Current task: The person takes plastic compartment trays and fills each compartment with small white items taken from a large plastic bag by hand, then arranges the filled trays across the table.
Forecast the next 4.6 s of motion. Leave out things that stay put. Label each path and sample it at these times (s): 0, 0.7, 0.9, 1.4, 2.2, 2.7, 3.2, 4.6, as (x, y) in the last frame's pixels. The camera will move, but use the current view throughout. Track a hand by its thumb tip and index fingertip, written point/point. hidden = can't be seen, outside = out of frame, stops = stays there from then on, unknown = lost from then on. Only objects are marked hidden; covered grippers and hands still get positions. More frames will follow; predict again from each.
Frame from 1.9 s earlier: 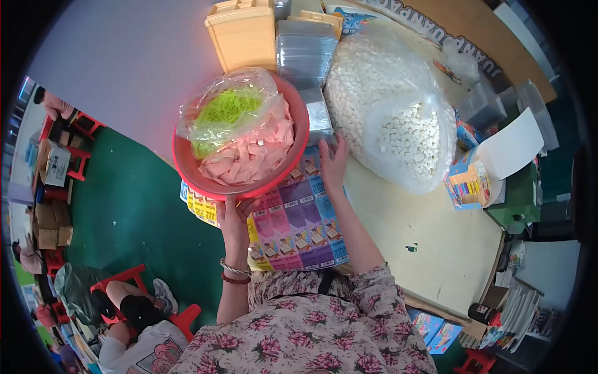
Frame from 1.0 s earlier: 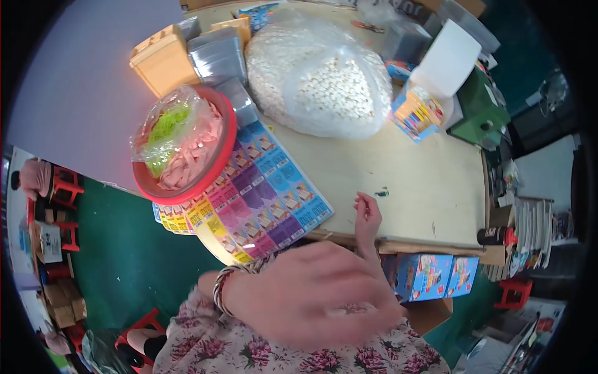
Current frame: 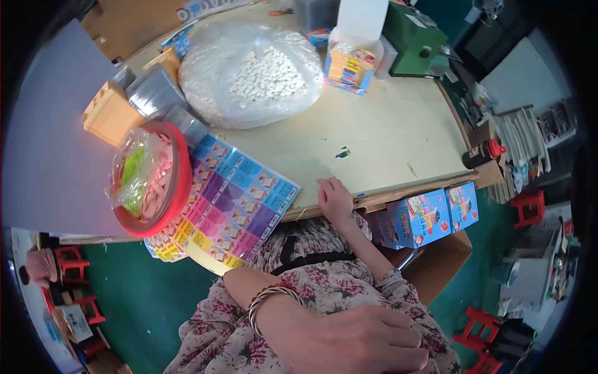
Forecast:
left hand: outside (326, 197)/(329, 171) (283, 203)/(274, 177) (282, 204)/(277, 180) (280, 199)/(276, 178) (279, 200)/(275, 178) (279, 199)/(275, 178) (288, 198)/(281, 176)
right hand: (324, 190)/(320, 182) (348, 193)/(346, 181) (398, 199)/(397, 192) (416, 200)/(402, 189) (542, 307)/(523, 312) (549, 289)/(526, 295) (547, 307)/(522, 309) (321, 174)/(318, 170)

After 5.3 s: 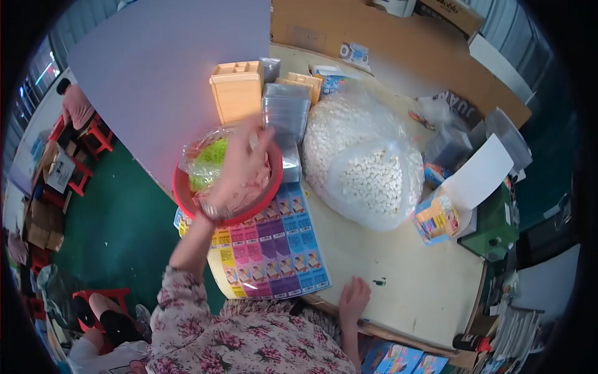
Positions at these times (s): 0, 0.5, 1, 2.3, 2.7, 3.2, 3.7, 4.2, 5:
small stack of beige compartment trays: hidden (241, 70) (309, 193) (306, 252) (301, 246) stops
beige compartment tray: hidden hidden hidden (307, 254) (335, 248) (323, 242) (340, 247) (390, 226) (387, 215)
left hand: (271, 135)/(267, 115) (233, 93)/(246, 54) (303, 193)/(332, 179) (302, 245)/(301, 239) (294, 246)/(284, 230) (216, 258)/(218, 258) (202, 255)/(191, 253) (371, 197)/(376, 171) (387, 185)/(395, 178)
right hand: (349, 289)/(355, 280) (349, 288)/(354, 278) (362, 266)/(365, 257) (321, 267)/(323, 269) (341, 266)/(341, 269) (324, 261)/(326, 262) (343, 263)/(344, 265) (407, 235)/(405, 233) (402, 218)/(401, 217)

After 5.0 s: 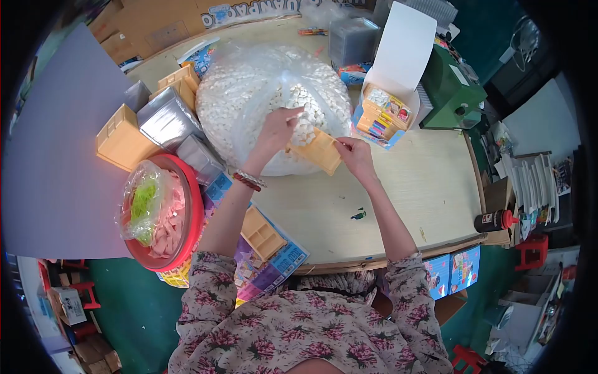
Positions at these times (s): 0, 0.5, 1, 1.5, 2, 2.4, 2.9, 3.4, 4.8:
beige compartment tray: (318, 151) (335, 164) (380, 183) stops
beige compartment tray: hidden hidden hidden (254, 234) (255, 234) (266, 233) (315, 163) (319, 152) (309, 154)
left hand: (296, 122)/(301, 109) (269, 147)/(272, 139) (242, 194)/(243, 188) (226, 228)/(226, 224) (229, 228)/(229, 223) (237, 183)/(238, 176) (309, 132)/(301, 116) (298, 123)/(303, 114) (286, 122)/(284, 117)
right hand: (336, 144)/(336, 142) (358, 168)/(355, 165) (397, 194)/(399, 191) (282, 229)/(290, 229) (268, 226)/(271, 225) (278, 228)/(283, 227) (325, 159)/(334, 162) (328, 142)/(335, 145) (319, 144)/(325, 146)

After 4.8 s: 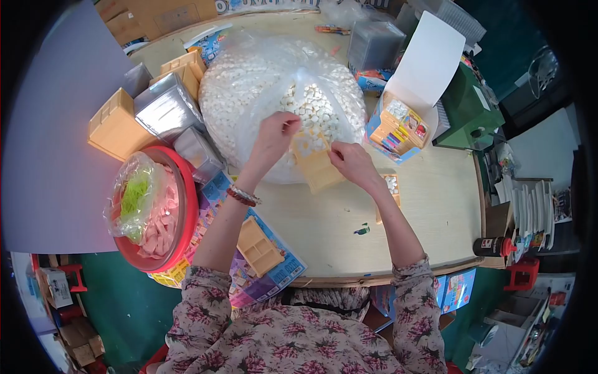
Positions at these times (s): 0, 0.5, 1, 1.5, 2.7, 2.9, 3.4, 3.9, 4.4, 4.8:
beige compartment tray: (317, 161) (326, 163) (322, 165) (331, 187) (376, 199) (397, 204) stops
left hand: (298, 126)/(297, 119) (285, 137)/(284, 136) (286, 133)/(287, 130) (275, 142)/(277, 136) (308, 220)/(310, 213) (343, 198)/(347, 188) (373, 168)/(377, 164) (402, 191)/(402, 187) (304, 126)/(304, 119) (269, 154)/(268, 147)
right hand: (331, 153)/(337, 156) (345, 157)/(349, 160) (339, 158)/(343, 161) (348, 180)/(353, 184) (388, 200)/(395, 205) (396, 205)/(402, 211) (413, 219)/(415, 221) (400, 238)/(401, 239) (368, 239)/(369, 237) (268, 245)/(274, 244)

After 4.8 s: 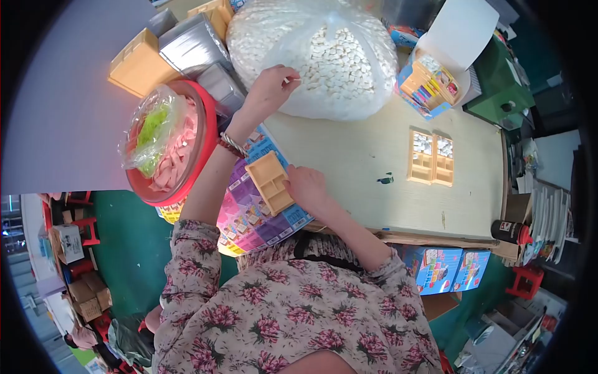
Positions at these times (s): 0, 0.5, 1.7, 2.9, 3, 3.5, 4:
beige compartment tray: (272, 183) (276, 189) (349, 93) (395, 154) (395, 153) (404, 141) (406, 142)
left hand: (297, 83)/(296, 77) (322, 77)/(325, 64) (317, 44)/(320, 46) (315, 78)/(316, 74) (318, 79)/(319, 75) (297, 81)/(298, 76) (316, 68)/(316, 65)
right hand: (287, 181)/(293, 181) (296, 186)/(301, 186) (364, 88)/(371, 94) (406, 157)/(409, 164) (404, 155)/(408, 160) (392, 151)/(395, 157) (287, 185)/(288, 186)

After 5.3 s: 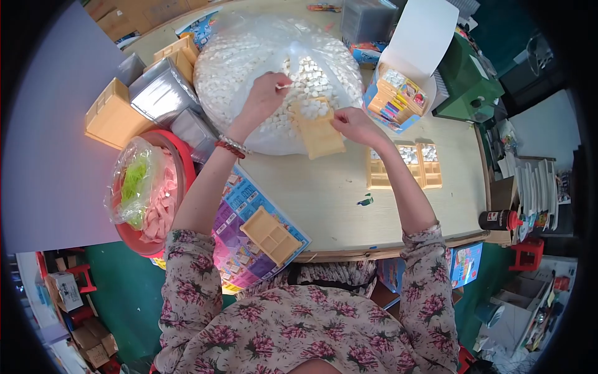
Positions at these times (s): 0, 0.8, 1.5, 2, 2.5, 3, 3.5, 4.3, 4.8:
beige compartment tray: (318, 128) (350, 177) stops
beige compartment tray: hidden hidden (268, 238) (318, 139) (321, 134) (326, 141) (322, 172) (329, 178) (329, 178)
left hand: (287, 88)/(289, 80) (284, 112)/(283, 108) (284, 99)/(282, 97) (310, 92)/(304, 85) (315, 111)/(316, 104) (305, 115)/(305, 105) (284, 94)/(284, 91) (284, 100)/(284, 97) (282, 92)/(282, 90)
right hand: (335, 123)/(342, 128) (361, 176)/(369, 181) (281, 235)/(284, 232) (332, 135)/(341, 140) (331, 125)/(340, 129) (342, 139)/(351, 144) (339, 167)/(348, 171) (303, 218)/(311, 219) (288, 231)/(289, 231)

